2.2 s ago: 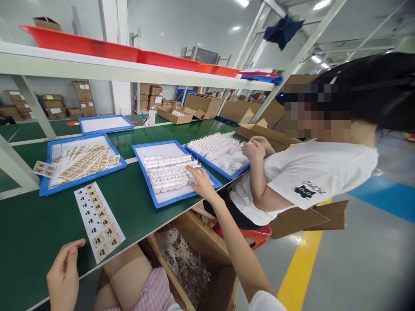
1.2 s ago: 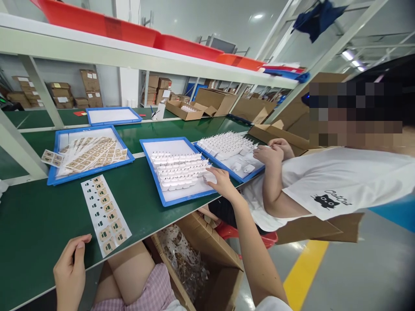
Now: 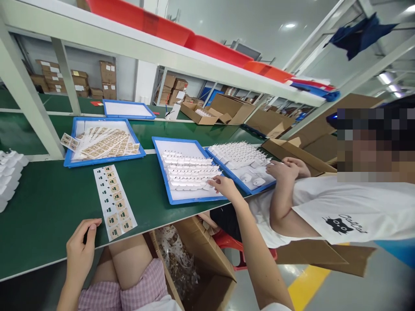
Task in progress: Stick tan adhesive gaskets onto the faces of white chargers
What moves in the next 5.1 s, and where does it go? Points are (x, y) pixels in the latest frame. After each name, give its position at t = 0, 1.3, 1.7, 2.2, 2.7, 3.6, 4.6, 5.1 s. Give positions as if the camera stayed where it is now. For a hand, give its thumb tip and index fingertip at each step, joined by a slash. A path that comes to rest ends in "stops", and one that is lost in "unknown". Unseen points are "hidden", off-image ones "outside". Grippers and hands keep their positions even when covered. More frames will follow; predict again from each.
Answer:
white backing sheet of tan gaskets: (115, 201) (110, 203) (110, 204) (114, 207) (112, 206) (98, 211) (101, 205) (101, 205)
white charger: hidden hidden hidden hidden hidden hidden (123, 260) (133, 263)
tan adhesive gasket: hidden hidden hidden hidden (120, 223) (116, 220) (143, 238) (166, 247)
left hand: (94, 224)/(100, 223) (118, 229)/(118, 211) (117, 229)/(118, 210) (118, 230)/(119, 214) (119, 233)/(118, 213) (100, 231)/(99, 209) (124, 286)/(115, 248) (130, 254)/(143, 250)
right hand: (207, 181)/(209, 182) (120, 223)/(114, 215) (119, 223)/(116, 214) (121, 221)/(120, 219) (121, 219)/(122, 219) (122, 220)/(124, 224) (136, 242)/(145, 264) (158, 252)/(160, 275)

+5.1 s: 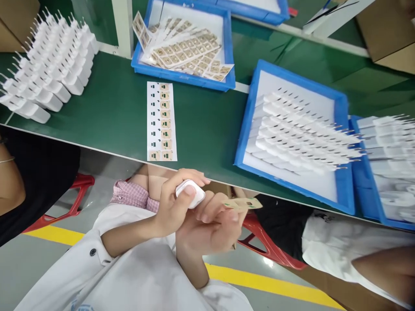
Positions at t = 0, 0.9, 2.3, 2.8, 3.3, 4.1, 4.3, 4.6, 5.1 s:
white charger: (190, 194) (182, 200) (180, 198) (180, 195) (180, 190) (179, 181) (178, 183) (169, 179) (189, 189)
tan adhesive gasket: (243, 204) (193, 206) (186, 200) (185, 198) (180, 191) (180, 181) (178, 183) (171, 180) hidden
left hand: (194, 185)/(203, 189) (183, 229)/(195, 190) (184, 223)/(194, 190) (184, 212)/(192, 188) (166, 202)/(187, 182) (171, 214)/(187, 176) (178, 200)/(186, 174) (174, 168)/(182, 177) (192, 174)/(198, 184)
right hand: (230, 203)/(216, 220) (199, 209)/(201, 226) (191, 204)/(196, 223) (189, 203)/(192, 219) (175, 189)/(188, 201) (167, 173)/(189, 189) (185, 167)/(186, 190) (189, 178)/(168, 192) (200, 184)/(187, 176)

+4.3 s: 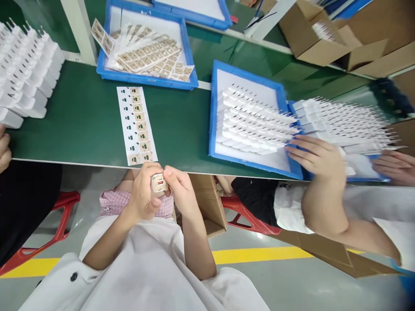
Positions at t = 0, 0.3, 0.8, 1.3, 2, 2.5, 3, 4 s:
white backing sheet of tan gaskets: (136, 125) (136, 125) (136, 125) (136, 125) (137, 128) (137, 128) (135, 128) (126, 137)
white charger: (159, 183) (151, 182) (172, 187) (310, 143) hidden hidden hidden hidden
left hand: (160, 201)/(165, 173) (154, 170)/(163, 177) (171, 172)/(179, 181) (108, 136)/(115, 135) (129, 147)/(132, 137) (136, 159)/(142, 148) (138, 159)/(143, 149) (135, 158)/(138, 153)
right hand: (163, 167)/(168, 188) (169, 177)/(154, 194) (180, 180)/(168, 174) (316, 131)/(319, 134) unknown

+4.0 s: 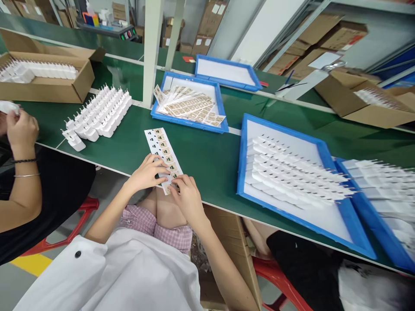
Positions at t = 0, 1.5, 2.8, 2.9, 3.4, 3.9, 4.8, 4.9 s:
white backing sheet of tan gaskets: (164, 160) (170, 158) (171, 153) stops
white charger: hidden hidden (204, 222) (199, 221) (194, 222) (186, 220) stops
tan adhesive gasket: (172, 186) (185, 195) (235, 203) (237, 200) (237, 221) (202, 225) (186, 226) (187, 226)
left hand: (166, 178)/(170, 175) (166, 173)/(174, 171) (206, 243)/(211, 214) (204, 235)/(203, 209) (204, 243)/(197, 213) (191, 236)/(196, 215) (188, 238)/(194, 219) (188, 237)/(194, 220)
right hand: (171, 185)/(169, 183) (191, 195)/(190, 200) (227, 206)/(223, 214) (229, 205)/(225, 213) (230, 217)/(220, 223) (208, 225)/(209, 237) (192, 233)/(192, 241) (191, 233)/(192, 241)

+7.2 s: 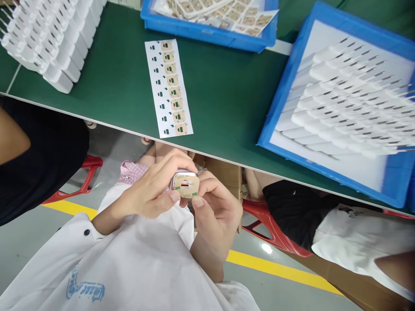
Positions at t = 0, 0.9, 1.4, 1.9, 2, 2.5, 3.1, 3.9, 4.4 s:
white charger: (184, 182) (184, 181) (184, 179) (173, 171) (179, 172) (181, 172) (177, 167) (176, 159) (291, 167)
tan adhesive gasket: (187, 185) (186, 183) (186, 180) (174, 171) (179, 173) (182, 173) (176, 169) (179, 161) hidden
left hand: (189, 201)/(196, 177) (191, 192)/(196, 175) (194, 189)/(197, 177) (185, 166)/(183, 167) (169, 159)/(186, 167) (163, 169)/(186, 166) (167, 171)/(182, 157) (184, 148)/(177, 153) (224, 171)/(251, 157)
right hand: (191, 192)/(191, 201) (188, 189)/(192, 200) (193, 178)/(200, 195) (165, 184)/(186, 190) (162, 179)/(187, 185) (174, 168)/(191, 183) (176, 158)/(186, 176) (199, 165)/(181, 179) (317, 169)/(315, 160)

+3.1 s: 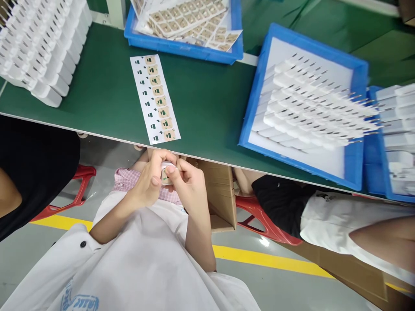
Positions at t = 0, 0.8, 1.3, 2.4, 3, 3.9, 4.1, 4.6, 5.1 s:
white backing sheet of tan gaskets: (155, 98) (155, 98) (155, 98) (156, 102) (154, 110) (155, 112) (157, 108) stops
white charger: (168, 173) (166, 165) (266, 164) (357, 151) hidden hidden hidden hidden hidden
tan adhesive gasket: (167, 175) (170, 166) hidden hidden hidden hidden hidden hidden hidden
tan adhesive gasket: hidden hidden hidden hidden (168, 148) (171, 151) (171, 150) (175, 159) (171, 173)
white charger: hidden hidden hidden hidden (57, 104) (57, 104) (57, 104) (52, 106) (70, 111)
left hand: (157, 177)/(172, 163) (173, 155)/(167, 159) (211, 173)/(232, 158) (156, 129)/(159, 107) (163, 146)/(169, 127) (163, 141)/(171, 133) (163, 135)/(172, 129) (57, 106)/(45, 99) (76, 114)/(69, 106)
right hand: (166, 164)/(178, 180) (187, 169)/(173, 183) (285, 165)/(285, 157) (347, 143)/(365, 134) (167, 141)/(164, 127) (176, 148)/(171, 152) (183, 149)/(179, 153) (181, 157)/(184, 164) (176, 170)/(178, 176)

